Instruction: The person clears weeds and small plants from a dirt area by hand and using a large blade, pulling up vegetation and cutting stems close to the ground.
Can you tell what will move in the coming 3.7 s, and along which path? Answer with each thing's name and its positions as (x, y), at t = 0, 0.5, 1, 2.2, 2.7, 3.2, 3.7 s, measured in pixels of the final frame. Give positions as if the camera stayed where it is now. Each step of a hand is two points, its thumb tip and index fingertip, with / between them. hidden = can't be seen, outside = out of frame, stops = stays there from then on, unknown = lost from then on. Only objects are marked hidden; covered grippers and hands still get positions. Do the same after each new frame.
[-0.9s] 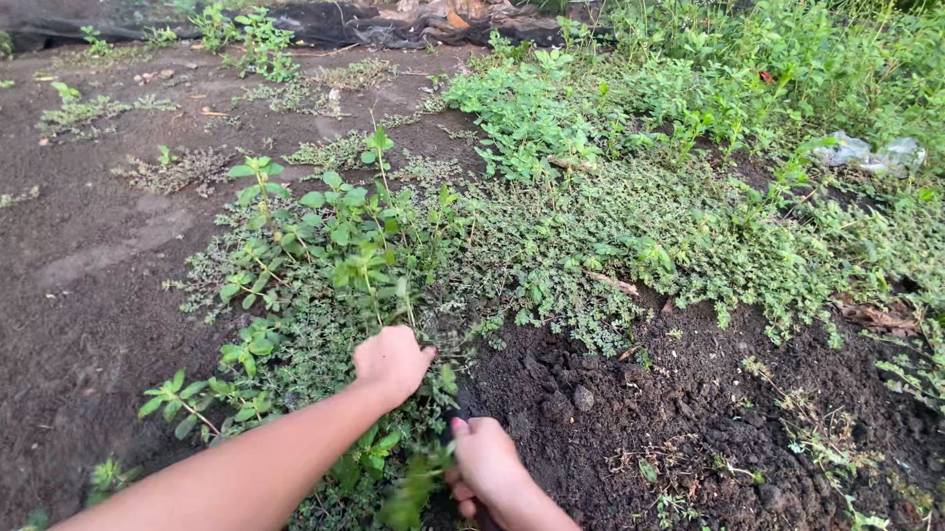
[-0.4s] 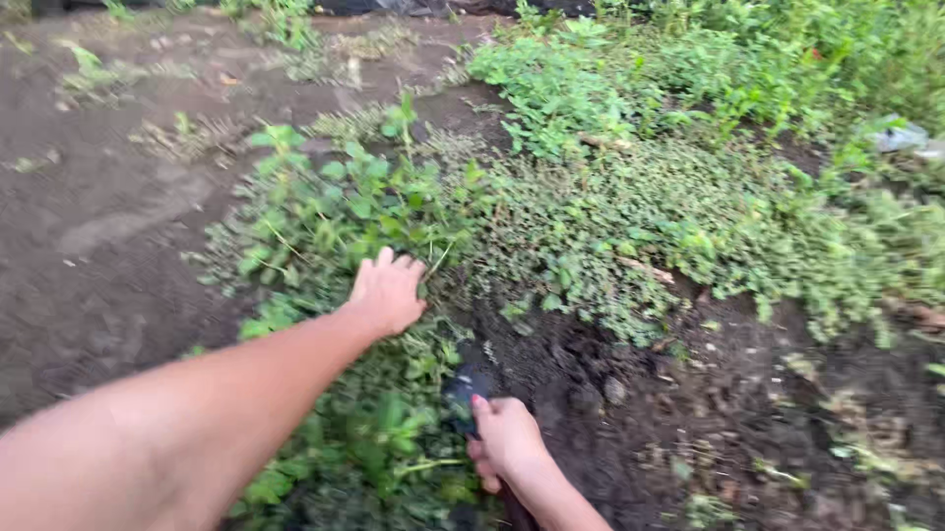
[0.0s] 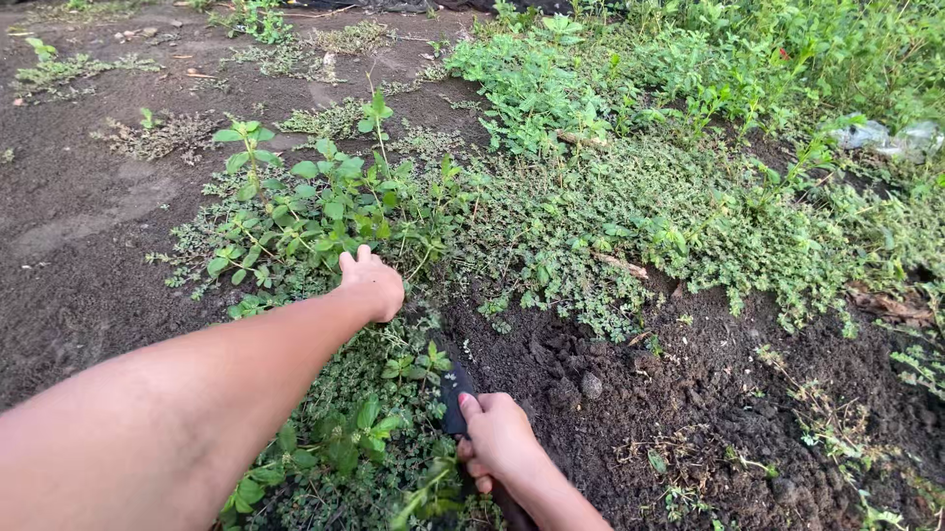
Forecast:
large dark blade with wooden handle: (475, 428) (466, 412) (473, 405) (485, 443) (471, 386) (461, 377) (471, 372)
clump of green weeds: (402, 265) (406, 265) (405, 278) (408, 245) (403, 263) (413, 258) (423, 242)
leafy green plant sprig: (422, 494) (377, 439) (452, 480) (458, 470) stops
left hand: (379, 303)/(378, 292) (398, 289)/(394, 279) (397, 301)/(392, 295) (402, 239)/(394, 217) (376, 295)/(372, 278) (390, 280)/(400, 245) (393, 265)/(395, 257)
right hand: (463, 400)/(462, 432) (466, 386)/(462, 417) (471, 373)/(469, 405) (497, 418)/(490, 442) (471, 365)/(472, 386) (457, 342)/(457, 359) (469, 345)/(466, 364)

